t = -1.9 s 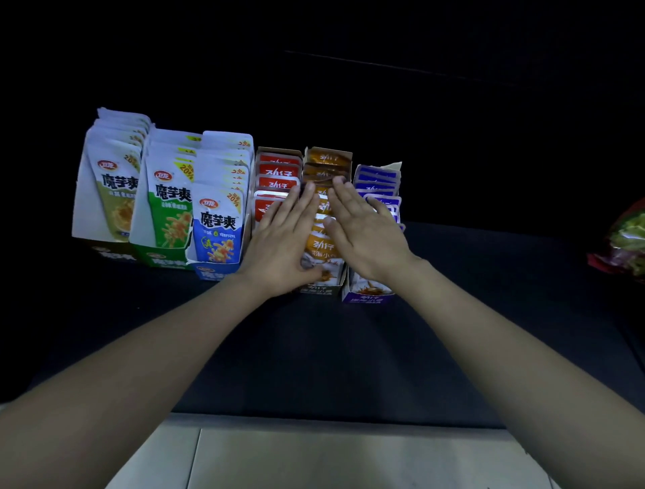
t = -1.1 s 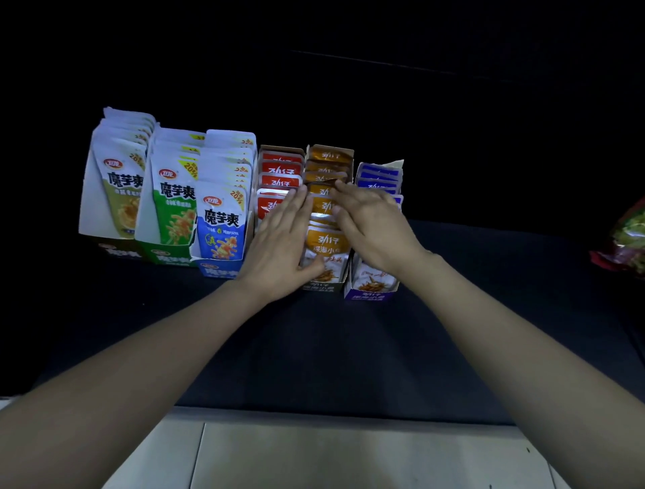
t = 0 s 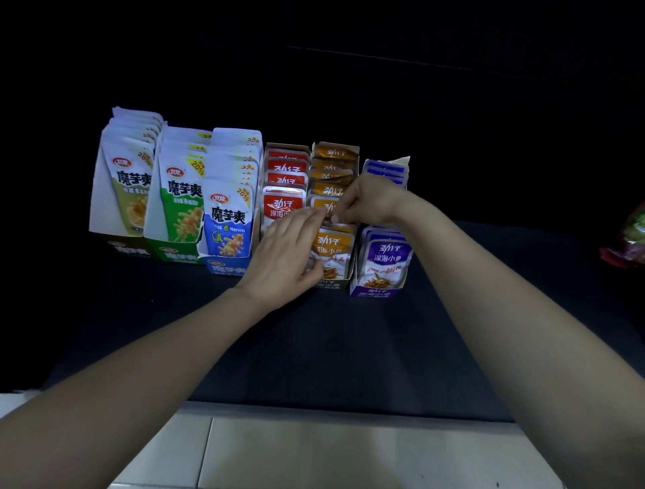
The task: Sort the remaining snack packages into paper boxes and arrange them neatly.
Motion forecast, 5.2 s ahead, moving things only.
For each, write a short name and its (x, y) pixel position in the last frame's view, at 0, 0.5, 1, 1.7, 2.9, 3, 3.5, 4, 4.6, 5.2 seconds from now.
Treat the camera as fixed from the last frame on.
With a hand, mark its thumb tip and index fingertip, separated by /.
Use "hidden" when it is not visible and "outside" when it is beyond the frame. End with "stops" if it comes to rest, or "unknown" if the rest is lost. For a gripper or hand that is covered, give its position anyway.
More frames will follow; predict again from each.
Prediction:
left hand: (320, 259)/(320, 209) (323, 260)/(321, 211) (322, 255)/(317, 200) (330, 256)/(310, 191) (332, 258)/(315, 182) (332, 259)/(316, 182) (334, 257)/(315, 181) (333, 256)/(315, 180) (333, 258)/(316, 182) (332, 237)/(322, 186)
right hand: (333, 214)/(333, 219) (338, 219)/(336, 216) (334, 217)/(334, 208) (331, 205)/(334, 167) (326, 186)/(341, 145) (326, 186)/(343, 144) (328, 179)/(346, 152) (324, 181)/(337, 150) (322, 183)/(332, 147) (330, 194)/(341, 159)

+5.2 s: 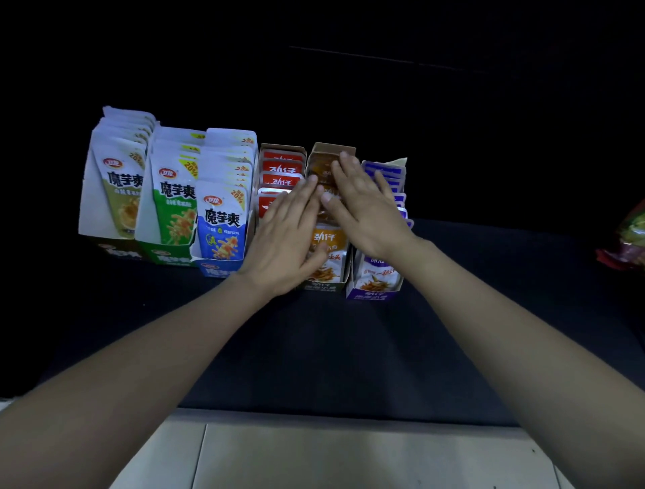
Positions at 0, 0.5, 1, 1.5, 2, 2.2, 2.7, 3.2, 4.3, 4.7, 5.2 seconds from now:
left hand: (328, 239)/(318, 188) (347, 230)/(328, 181) (359, 216)/(344, 175) (368, 210)/(361, 178) (324, 187)/(317, 160) (306, 187)/(304, 173) (306, 196)/(307, 185) (304, 196)/(309, 184) (310, 195)/(306, 173) (315, 207)/(310, 174) (303, 218)/(299, 177)
right hand: (326, 196)/(338, 160) (362, 201)/(380, 165) (406, 194)/(427, 176) (402, 204)/(417, 180) (414, 188)/(431, 167) (375, 192)/(382, 164) (338, 192)/(325, 184) (345, 199)/(332, 184) (330, 197)/(338, 170) (335, 207)/(342, 174) (320, 233)/(324, 194)

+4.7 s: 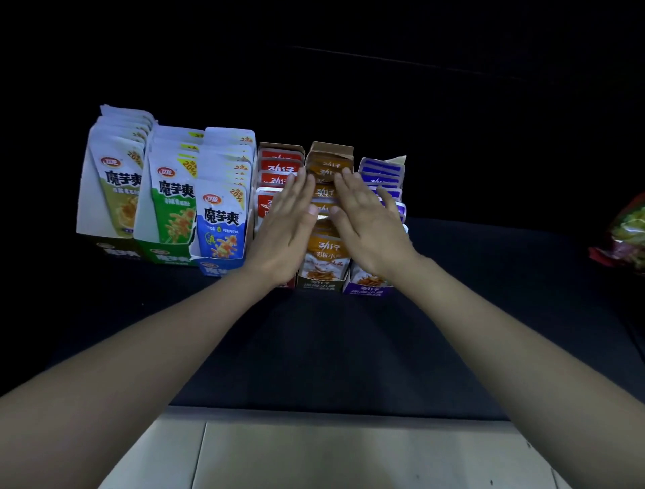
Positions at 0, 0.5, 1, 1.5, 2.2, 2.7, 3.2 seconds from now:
left hand: (314, 206)/(309, 173) (302, 216)/(298, 176) (277, 217)/(271, 170) (205, 206)/(189, 160) (223, 186)/(203, 136) (263, 194)/(244, 143) (260, 234)/(238, 179)
right hand: (334, 205)/(340, 173) (319, 232)/(322, 193) (297, 204)/(305, 163) (249, 209)/(248, 156) (261, 202)/(269, 153) (301, 211)/(316, 178) (289, 235)/(306, 202)

